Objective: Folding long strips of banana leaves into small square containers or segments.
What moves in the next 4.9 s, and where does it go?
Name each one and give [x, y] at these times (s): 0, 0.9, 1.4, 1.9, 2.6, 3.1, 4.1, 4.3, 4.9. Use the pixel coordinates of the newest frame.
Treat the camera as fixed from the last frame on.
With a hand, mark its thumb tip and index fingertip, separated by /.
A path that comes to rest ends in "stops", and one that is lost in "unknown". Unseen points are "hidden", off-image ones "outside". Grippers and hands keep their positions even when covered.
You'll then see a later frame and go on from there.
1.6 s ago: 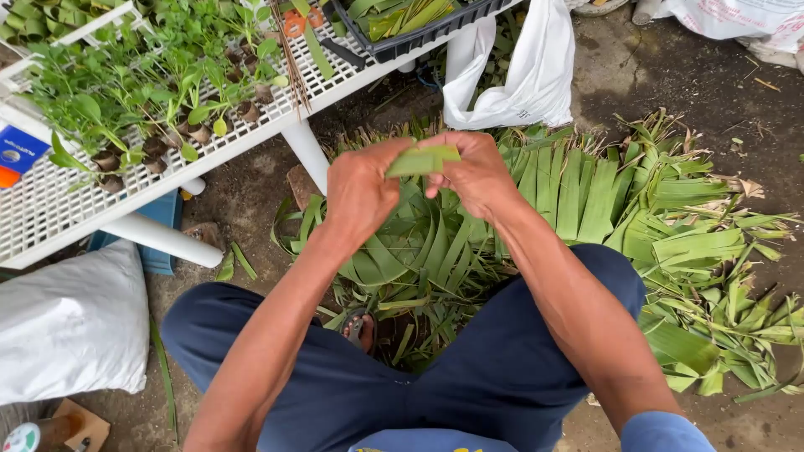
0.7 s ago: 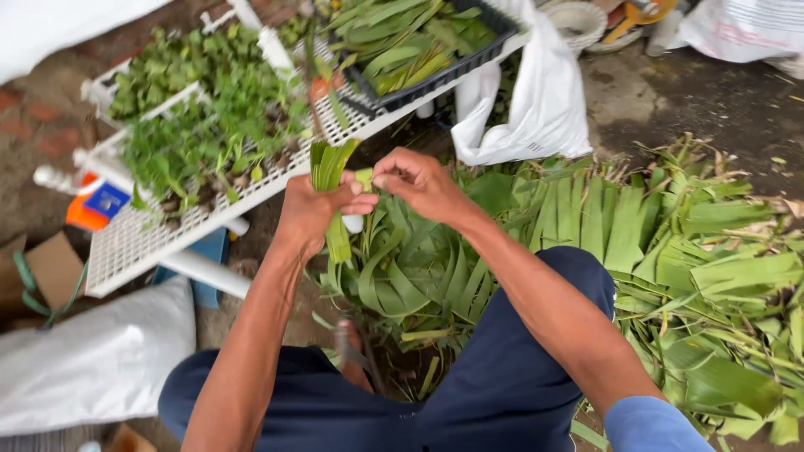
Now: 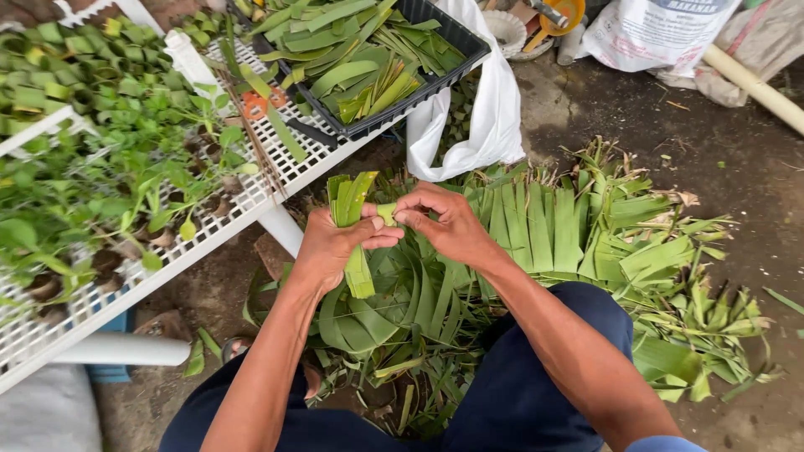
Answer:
bunch of banana leaf strips: [352, 229] [421, 235] [436, 219] [3, 25] [367, 208] [354, 242] [332, 227] [344, 231] [357, 231]
rolled banana leaf ring: [387, 215] [405, 215] [430, 207] outside hidden hidden hidden hidden hidden
banana leaf strip: hidden hidden hidden hidden [388, 191] [380, 229] [377, 225] [383, 226] [387, 226]
thin wooden pin stick: hidden hidden [440, 237] [482, 197] hidden hidden [417, 217] stops
left hand: [381, 227]/[385, 217] [395, 234]/[408, 226] [427, 222]/[434, 222] [57, 14]/outside [391, 195]/[393, 192] [375, 212]/[382, 217] [364, 222]/[344, 191] [370, 226]/[364, 205] [392, 231]/[380, 220]
right hand: [400, 215]/[392, 213] [431, 241]/[413, 223] [434, 226]/[440, 226] [484, 181]/[485, 173] [464, 185]/[463, 182] [401, 199]/[404, 188] [381, 228]/[378, 209] [382, 229]/[385, 205] [390, 217]/[384, 211]

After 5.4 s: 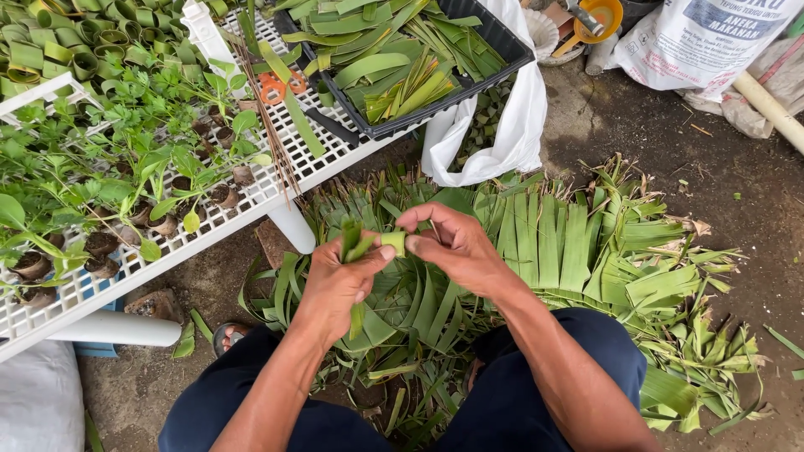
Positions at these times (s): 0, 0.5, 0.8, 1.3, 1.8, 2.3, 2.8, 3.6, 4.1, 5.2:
bunch of banana leaf strips: [354, 261] [359, 265] [358, 245] [357, 243] [352, 240] [348, 243] [348, 240] [349, 240] [368, 246] [384, 254]
banana leaf strip: [393, 244] [405, 246] [397, 235] [388, 230] stops
thin wooden pin stick: [435, 231] [432, 216] [430, 207] hidden hidden hidden hidden hidden hidden hidden
left hand: [391, 252]/[388, 245] [399, 252]/[399, 242] [396, 239]/[389, 227] [388, 235]/[382, 223] [386, 229]/[380, 217] [384, 228]/[376, 217] [385, 229]/[376, 217] [383, 229]/[377, 217] [382, 242]/[382, 225] [383, 244]/[382, 231]
right hand: [413, 244]/[403, 229] [423, 225]/[394, 226] [426, 219]/[412, 193] [406, 234]/[396, 217] [407, 229]/[400, 215] [408, 229]/[395, 220] [407, 228]/[395, 218] [402, 233]/[394, 224] [400, 234]/[396, 228] [398, 241]/[393, 241]

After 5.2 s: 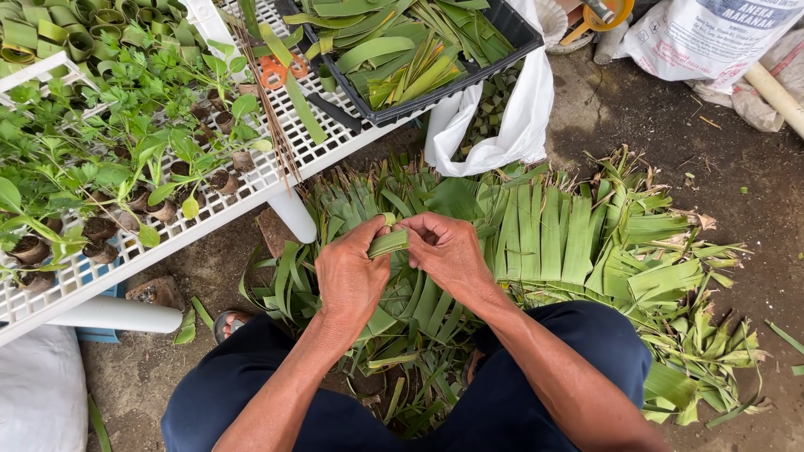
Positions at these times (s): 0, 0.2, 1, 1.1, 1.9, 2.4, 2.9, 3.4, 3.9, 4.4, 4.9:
bunch of banana leaf strips: [387, 244] [388, 243] [389, 244] [389, 244] [391, 245] [386, 243] [386, 242] [352, 243] [354, 235] [355, 232] [372, 237]
right hand: [402, 231]/[397, 231] [404, 232]/[398, 232] [404, 236]/[397, 237] [402, 232]/[397, 235] [402, 232]/[400, 236] [403, 231]/[400, 236] [399, 233]/[392, 235] [407, 226]/[395, 230] [411, 218]/[407, 206] [397, 228]/[398, 216] [406, 230]/[408, 208]

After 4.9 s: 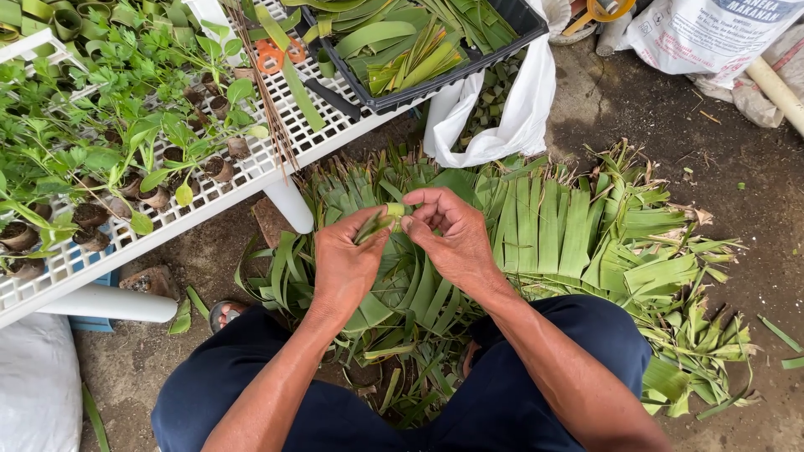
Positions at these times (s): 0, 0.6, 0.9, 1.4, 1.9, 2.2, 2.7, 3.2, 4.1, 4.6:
bunch of banana leaf strips: [372, 229] [389, 234] [372, 218] [363, 225] [369, 225] [370, 227] [376, 249] [396, 279] [87, 166] [218, 201]
banana leaf strip: [394, 215] [403, 202] [401, 205] [402, 219] [406, 226] [404, 231] [402, 237] [419, 235] [103, 81] hidden
left hand: [391, 227]/[392, 206] [386, 232]/[404, 203] [391, 222]/[398, 198] [392, 226]/[394, 227] [398, 224]/[402, 230] [385, 229]/[390, 221] [400, 258]/[399, 241] [403, 268]/[418, 254] [99, 120]/[125, 136] [226, 151]/[239, 152]
right hand: [407, 221]/[408, 199] [410, 211]/[420, 196] [413, 210]/[411, 210] [416, 219]/[408, 216] [416, 224]/[411, 224] [411, 229]/[409, 231] [420, 250]/[408, 242] [423, 254]/[419, 245] [533, 221]/[525, 206] [497, 223]/[493, 210]

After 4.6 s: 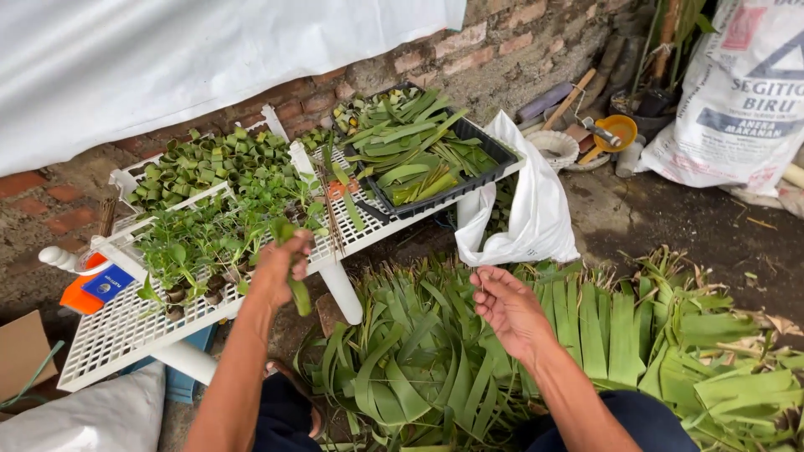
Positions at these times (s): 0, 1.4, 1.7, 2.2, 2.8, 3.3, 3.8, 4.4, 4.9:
bunch of banana leaf strips: [291, 266] [336, 292] [354, 275] [389, 280] [412, 287] [402, 291] [368, 296] [381, 295] [386, 299]
banana leaf strip: hidden hidden hidden hidden hidden hidden [418, 256] [414, 290] [419, 282]
thin wooden pin stick: hidden [440, 307] [418, 297] hidden hidden hidden hidden hidden hidden
left hand: [302, 235]/[309, 236] [336, 262]/[350, 265] [353, 254]/[367, 243] [404, 261]/[413, 258] [429, 298]/[427, 285] [413, 304]/[414, 294] [385, 276]/[399, 281] [391, 270]/[407, 279] [412, 290]/[408, 290]
right hand: [481, 280]/[478, 271] [440, 307]/[436, 304] [422, 298]/[416, 292] [454, 287]/[446, 286] [431, 281]/[430, 275] [408, 282]/[407, 281] [459, 250]/[459, 250] [426, 273]/[424, 273] [436, 263]/[430, 262]

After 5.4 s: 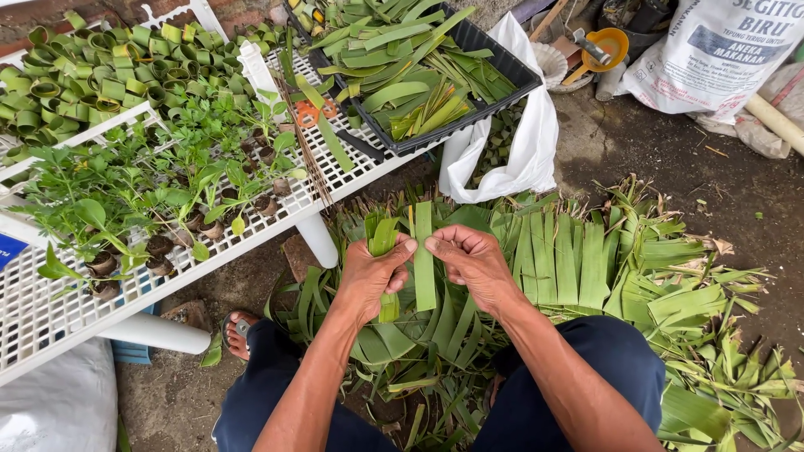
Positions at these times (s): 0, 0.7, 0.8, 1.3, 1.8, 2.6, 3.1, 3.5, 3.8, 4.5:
bunch of banana leaf strips: [384, 264] [362, 356] [357, 354] [397, 439] [378, 383] [398, 196] [407, 218] [391, 236] [399, 246] [381, 243]
banana leaf strip: [425, 256] [471, 233] [472, 237] [486, 238] [504, 263] [440, 266] [448, 231] [428, 259] [447, 271] [419, 229]
left hand: [416, 243]/[413, 248] [362, 369]/[356, 359] [374, 358]/[357, 379] [381, 388]/[394, 418] [381, 341]/[389, 355] [409, 180]/[429, 208] [432, 208]/[437, 224] [425, 231]/[419, 241] [441, 258]/[424, 260] [414, 239]/[415, 234]
right hand: [428, 244]/[431, 244] [476, 230]/[473, 229] [477, 236]/[482, 239] [497, 235]/[499, 232] [516, 265]/[504, 259] [445, 270]/[439, 270] [457, 228]/[445, 225] [457, 231]/[456, 202] [449, 236]/[443, 223] [432, 241]/[432, 233]

